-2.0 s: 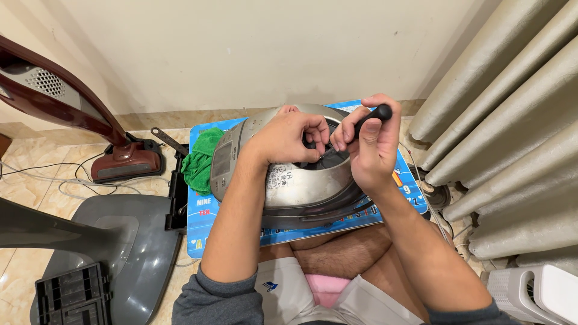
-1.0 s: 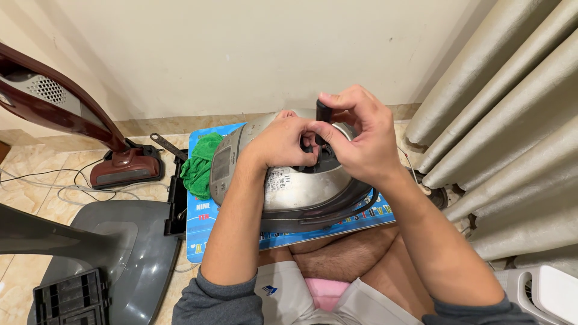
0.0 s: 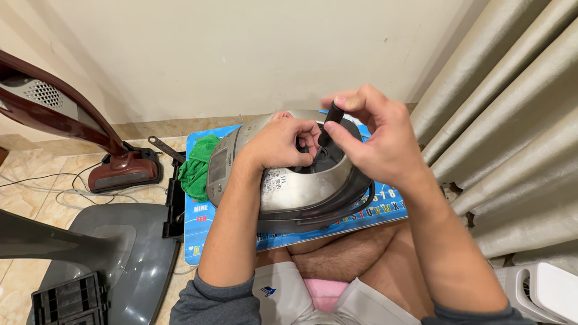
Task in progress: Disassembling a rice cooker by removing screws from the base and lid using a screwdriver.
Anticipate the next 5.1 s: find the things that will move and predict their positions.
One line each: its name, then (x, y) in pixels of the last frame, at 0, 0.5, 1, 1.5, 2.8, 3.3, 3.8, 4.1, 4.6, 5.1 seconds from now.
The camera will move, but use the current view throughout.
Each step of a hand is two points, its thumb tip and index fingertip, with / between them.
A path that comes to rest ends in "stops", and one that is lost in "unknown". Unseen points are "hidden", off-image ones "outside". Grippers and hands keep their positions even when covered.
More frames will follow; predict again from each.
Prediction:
right hand: (329, 121)/(341, 110) (329, 116)/(340, 114) (327, 120)/(338, 111) (317, 125)/(328, 119) (323, 128)/(332, 114) (321, 130)/(334, 117) (321, 129)/(325, 105) (323, 133)/(336, 112) (315, 126)/(331, 125) (320, 128)/(330, 120)

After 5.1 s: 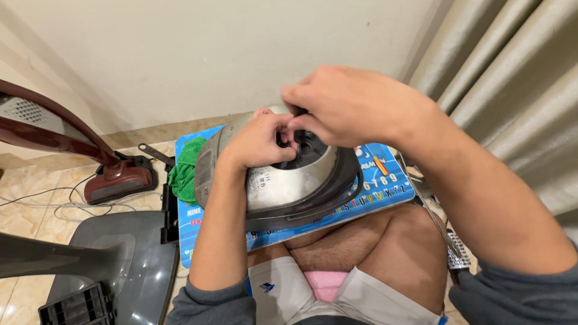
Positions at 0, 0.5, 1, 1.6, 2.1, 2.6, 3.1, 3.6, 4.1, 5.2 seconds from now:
black-handled screwdriver: (296, 116) (351, 68) (469, 170) (428, 188) (371, 198) (377, 207) (368, 207) (396, 198) (414, 185) (450, 196)
rice cooker's hinged silver lid: (282, 163) (282, 163) (282, 163) (282, 163) (282, 163) (282, 163) (288, 161) (365, 112) (394, 107) (384, 112)
round metal inner lid plate: (427, 175) (427, 175) (427, 175) (427, 175) (427, 175) (427, 175) (427, 175) (427, 175) (403, 177) (425, 171)
left hand: (296, 155)/(291, 144) (289, 157)/(294, 149) (286, 158)/(295, 148) (228, 140)/(224, 131) (226, 151)/(215, 138) (238, 147)/(229, 127) (260, 136)/(242, 116) (376, 65)/(382, 51) (409, 61)/(422, 59) (408, 72)/(419, 72)
right hand: (296, 121)/(307, 112) (375, 64)/(370, 58) (473, 138)/(467, 148) (406, 184)/(415, 190) (343, 205)/(354, 175) (340, 213)/(358, 176) (332, 211)/(349, 177) (371, 190)/(383, 171) (409, 188)/(419, 183) (450, 180)/(440, 180)

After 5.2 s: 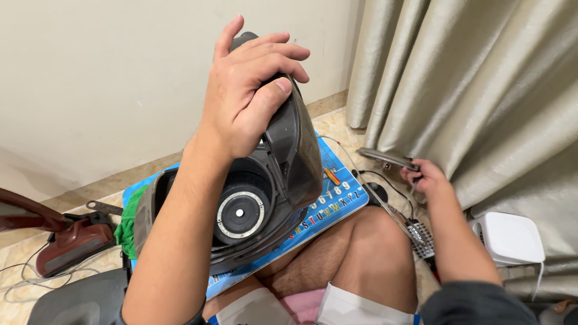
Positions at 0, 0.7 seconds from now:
black-handled screwdriver: (415, 179) (546, 288)
rice cooker's hinged silver lid: (284, 131) (259, 146)
round metal inner lid plate: (387, 159) (453, 217)
left hand: (284, 91)/(301, 87) (290, 256)/(284, 222)
right hand: (411, 163)/(403, 165) (519, 275)/(519, 212)

